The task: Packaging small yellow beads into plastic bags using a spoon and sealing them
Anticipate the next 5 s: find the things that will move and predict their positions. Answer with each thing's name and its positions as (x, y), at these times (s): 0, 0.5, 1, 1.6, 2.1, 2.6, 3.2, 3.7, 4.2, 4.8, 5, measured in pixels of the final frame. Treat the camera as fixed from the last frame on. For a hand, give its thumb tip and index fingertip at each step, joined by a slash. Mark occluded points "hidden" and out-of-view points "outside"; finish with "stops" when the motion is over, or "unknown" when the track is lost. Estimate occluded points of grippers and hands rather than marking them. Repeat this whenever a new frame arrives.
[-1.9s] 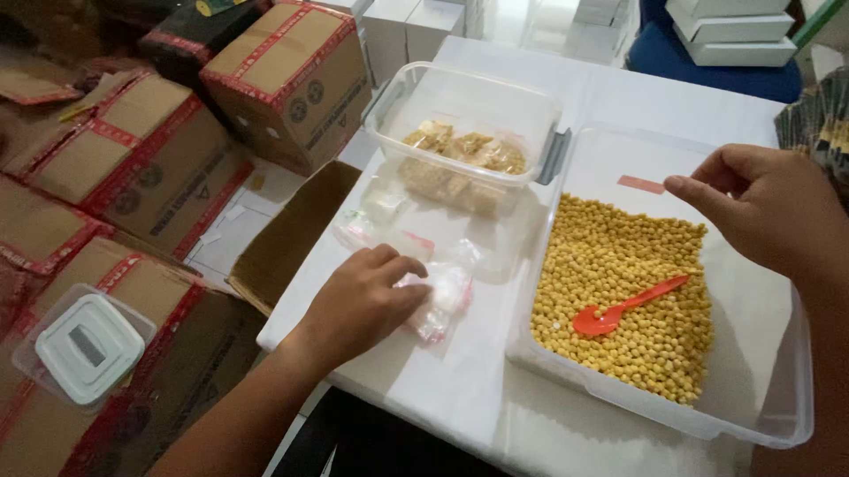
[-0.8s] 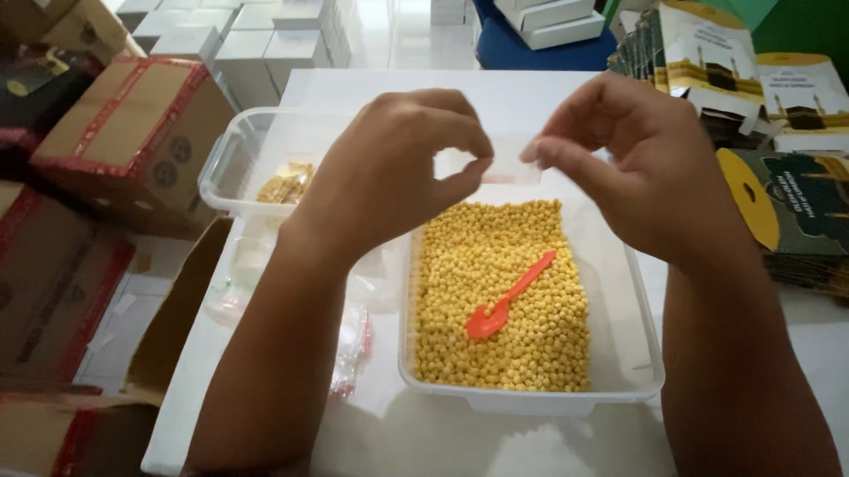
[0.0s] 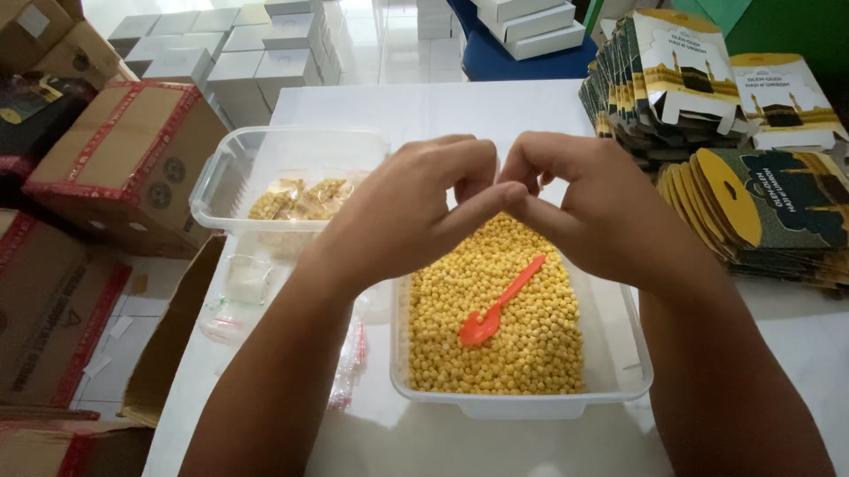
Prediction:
left hand: (520, 189)/(466, 211) (508, 173)/(475, 201) (485, 177)/(474, 195) (497, 179)/(478, 191) (501, 183)/(486, 193) (500, 175)/(483, 191) (526, 192)/(529, 141) (535, 192)/(529, 145) (524, 197)/(521, 146) (519, 196)/(506, 163) (515, 198)/(504, 165)
right hand: (488, 195)/(507, 208) (494, 204)/(505, 201) (507, 177)/(512, 188) (509, 184)/(518, 186) (510, 190)/(521, 189) (527, 177)/(544, 185) (525, 160)/(540, 189) (513, 164)/(553, 190) (548, 165)/(579, 177) (518, 292)/(511, 289) (515, 305)/(522, 295)

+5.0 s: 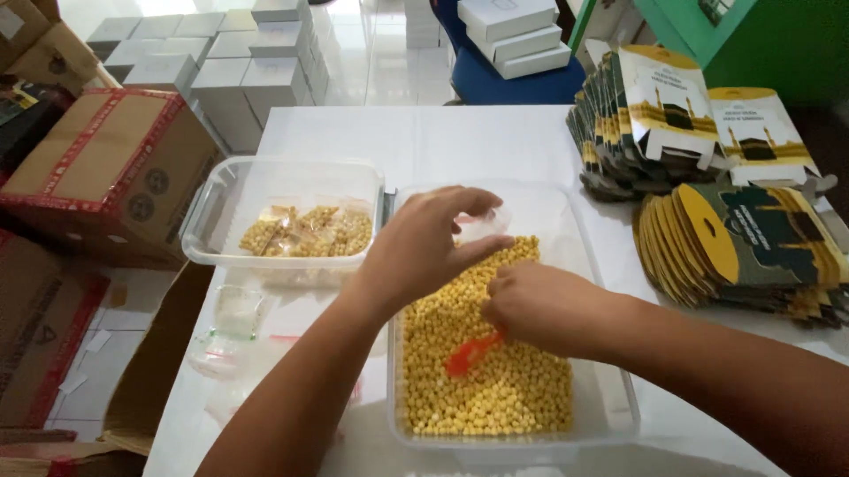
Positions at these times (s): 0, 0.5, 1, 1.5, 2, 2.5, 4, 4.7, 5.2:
orange plastic spoon: (484, 346) (464, 311) (493, 315) (583, 224) (566, 224) (577, 227) (573, 221) (572, 222) (534, 281)
small clear zip bag: (483, 223) (476, 212) (478, 215) (485, 243) (486, 245) (477, 225) (485, 237) (490, 240) (482, 217)
left hand: (510, 242)/(498, 206) (501, 228)/(494, 187) (505, 234)/(497, 193) (515, 269)/(510, 227) (514, 275)/(512, 232) (502, 222)/(496, 209) (514, 259)/(510, 220) (514, 262)/(510, 221) (498, 208)/(498, 194)
right hand: (506, 334)/(513, 324) (481, 313)/(500, 310) (517, 298)/(507, 304) (610, 219)/(627, 227) (594, 212)/(618, 227) (607, 222)/(606, 249) (586, 218)/(593, 223) (584, 217)/(617, 227) (556, 263)/(548, 266)

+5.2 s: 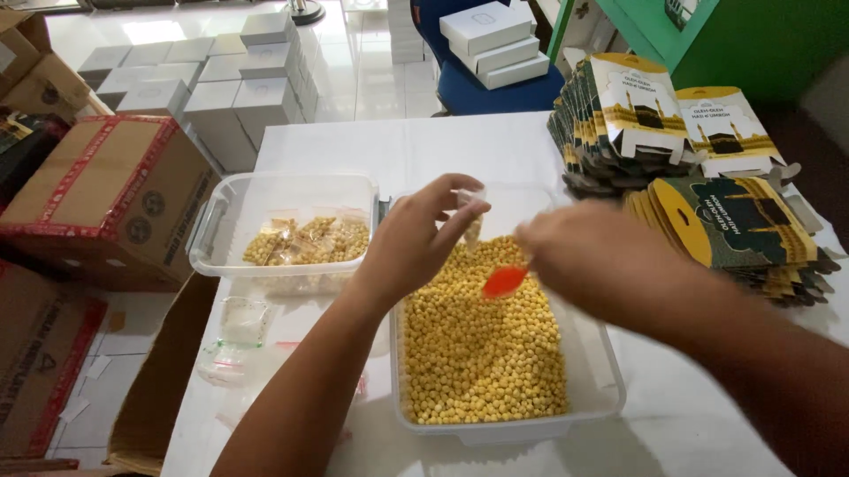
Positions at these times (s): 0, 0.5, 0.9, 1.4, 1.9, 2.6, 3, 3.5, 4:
orange plastic spoon: (520, 273) (475, 339) (536, 268) (553, 201) (534, 194) (489, 321) stops
small clear zip bag: (468, 216) (464, 201) (461, 214) (471, 227) (474, 228) (467, 214) (471, 207) (477, 214) (485, 221)
left hand: (482, 206)/(482, 195) (486, 205)/(478, 179) (490, 224)/(479, 202) (503, 251)/(492, 212) (501, 249)/(483, 217) (502, 239)/(463, 199) (476, 194)/(474, 177) (467, 189)/(470, 195) (480, 196)/(477, 206)
right hand: (539, 256)/(534, 260) (483, 322)/(497, 327) (553, 263)/(564, 274) (570, 198)/(600, 203) (560, 183)/(587, 187) (505, 216)/(496, 215) (491, 188)/(490, 192) (487, 191)/(489, 192) (482, 197)/(485, 202)

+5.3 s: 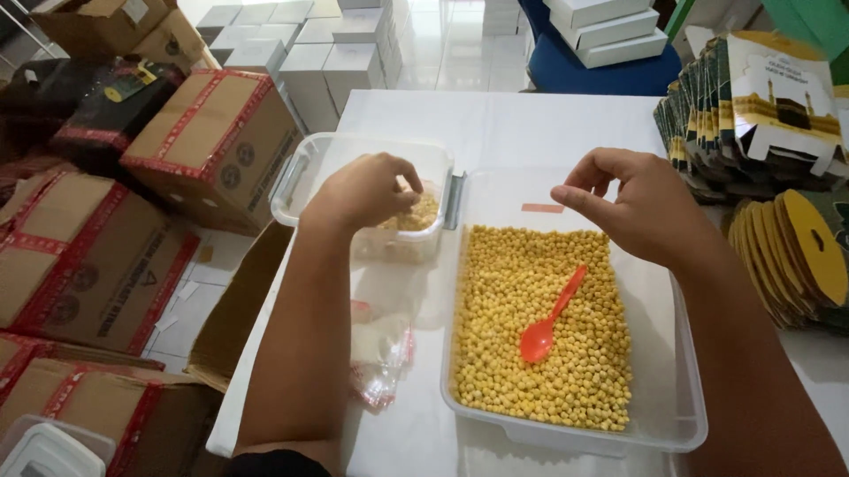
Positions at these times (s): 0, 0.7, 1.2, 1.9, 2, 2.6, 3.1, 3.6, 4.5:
small clear zip bag: hidden hidden (334, 367) (572, 195) (559, 187) (573, 216) (573, 218) (570, 205) (575, 194)
left hand: (411, 198)/(416, 201) (374, 362)/(380, 340) (349, 358)/(350, 368) (582, 185)/(580, 198) (585, 184)/(582, 188) (590, 215)/(548, 228) (596, 194)/(566, 216) (584, 188)/(561, 206) (562, 198)/(539, 211)
right hand: (554, 195)/(571, 203) (557, 189)/(575, 196) (564, 178)/(581, 183) (595, 207)/(595, 203) (601, 195)/(582, 209) (564, 214)/(575, 227) (568, 219)/(569, 212) (573, 205)/(575, 207) (587, 200)/(605, 211)

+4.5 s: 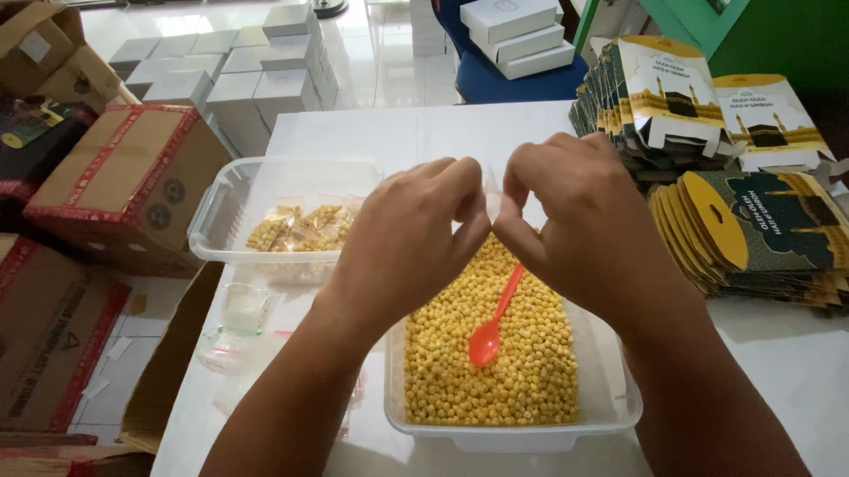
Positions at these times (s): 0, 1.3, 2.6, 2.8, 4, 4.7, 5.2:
orange plastic spoon: (495, 321) (495, 321) (494, 324) (492, 327) (498, 313) (568, 242) (567, 208)
small clear zip bag: (492, 196) (500, 208) (484, 219) (482, 216) (482, 216) (485, 224) (482, 229)
left hand: (481, 202)/(461, 216) (509, 210)/(509, 178) (491, 241)/(488, 214) (490, 237)/(486, 209) (493, 235)/(490, 207) (505, 245)/(497, 219) (505, 253)/(496, 221)
right hand: (506, 201)/(522, 209) (502, 198)/(530, 206) (504, 302)/(494, 302) (504, 301)/(497, 306) (515, 300)/(525, 310) (587, 239)/(601, 248) (583, 204)/(599, 210)

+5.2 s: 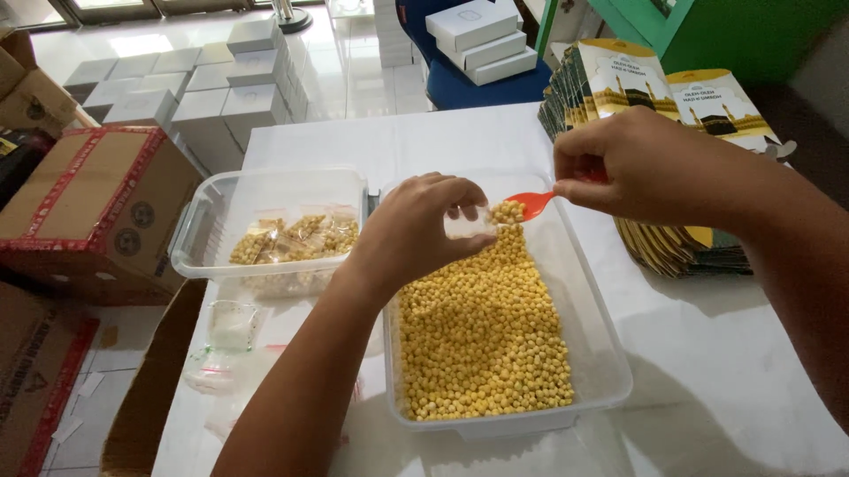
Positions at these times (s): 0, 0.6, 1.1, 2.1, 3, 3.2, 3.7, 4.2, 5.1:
orange plastic spoon: (548, 196) (534, 202) (554, 196) (548, 245) (535, 188) (530, 190) (502, 251) (461, 331) (554, 182)
small clear zip bag: (468, 223) (471, 224) (451, 184) (453, 194) (470, 215) (470, 215) (459, 180) (454, 172) (470, 213)
left hand: (493, 244)/(481, 214) (482, 241)/(484, 216) (465, 172)/(463, 169) (473, 197)/(464, 178) (491, 223)/(483, 203) (492, 224)/(482, 205) (467, 183)/(457, 174) (468, 177)/(455, 156) (489, 226)/(484, 196)
right hand: (562, 192)/(577, 197) (548, 192)/(564, 204) (579, 181)/(601, 206) (559, 242)/(583, 252) (557, 174)/(578, 184) (551, 174)/(572, 176) (531, 236)/(532, 246) (472, 317)/(478, 333) (570, 177)/(585, 183)

